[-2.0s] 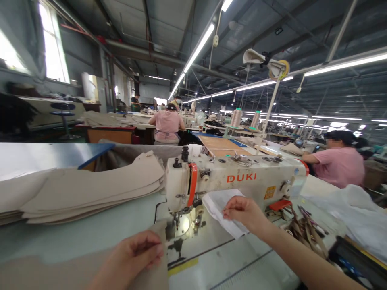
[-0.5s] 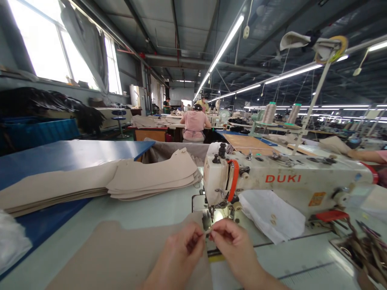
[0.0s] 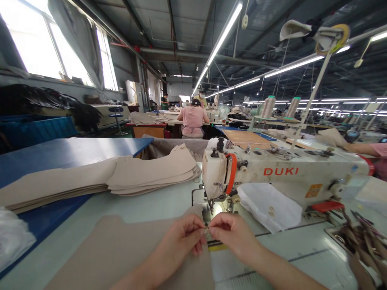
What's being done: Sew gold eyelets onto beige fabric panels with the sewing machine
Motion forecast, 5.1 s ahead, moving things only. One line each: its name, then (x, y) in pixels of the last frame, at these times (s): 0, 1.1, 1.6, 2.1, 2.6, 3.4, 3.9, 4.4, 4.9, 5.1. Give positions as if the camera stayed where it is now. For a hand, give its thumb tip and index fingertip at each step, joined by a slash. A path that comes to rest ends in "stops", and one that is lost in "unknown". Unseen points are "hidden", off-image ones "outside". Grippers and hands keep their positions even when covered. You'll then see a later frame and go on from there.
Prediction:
beige fabric panel: (129, 253) (129, 253) (129, 253) (129, 253) (129, 253) (129, 253) (129, 253) (129, 253) (129, 267) (128, 264)
left hand: (208, 231)/(205, 234) (201, 237)/(200, 235) (207, 230)/(199, 228) (204, 231)/(198, 229) (202, 232)/(197, 229) (198, 238)/(201, 222) (202, 232)/(207, 236) (202, 230)/(207, 240) stops
right hand: (210, 232)/(210, 234) (205, 238)/(207, 236) (208, 229)/(210, 231) (209, 231)/(209, 229) (209, 231)/(206, 233) (205, 230)/(211, 231) (197, 223)/(205, 226) (214, 229)/(213, 236) (212, 257)/(215, 254) (209, 253)/(210, 253)

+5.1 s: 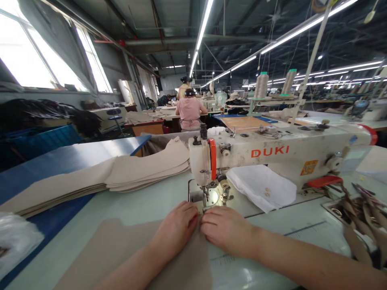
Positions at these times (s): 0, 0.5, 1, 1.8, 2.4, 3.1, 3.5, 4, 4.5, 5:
beige fabric panel: (131, 251) (131, 250) (130, 253) (130, 259) (146, 238) (149, 239) (147, 241) (145, 243) (145, 241) (145, 244)
left hand: (196, 216)/(199, 225) (199, 214)/(201, 221) (201, 212)/(202, 221) (199, 216)/(204, 220) (207, 200)/(210, 205) (206, 198)/(209, 201) (204, 202)/(210, 201) (204, 206)/(209, 200) (204, 203)/(208, 198) (206, 201)/(209, 201)
right hand: (202, 236)/(203, 235) (204, 241)/(205, 241) (204, 242)/(205, 241) (205, 232)/(203, 231) (212, 216)/(212, 216) (212, 210)/(209, 211) (211, 216)/(206, 216) (212, 218)/(210, 219) (213, 215)/(210, 215) (214, 214)/(210, 215)

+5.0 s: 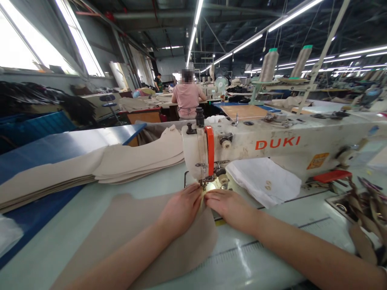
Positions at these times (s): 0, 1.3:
beige fabric panel: (140, 234) (89, 94)
left hand: (202, 195)/(206, 194) (80, 153)/(103, 135)
right hand: (210, 208)/(207, 208) (197, 228)/(187, 229)

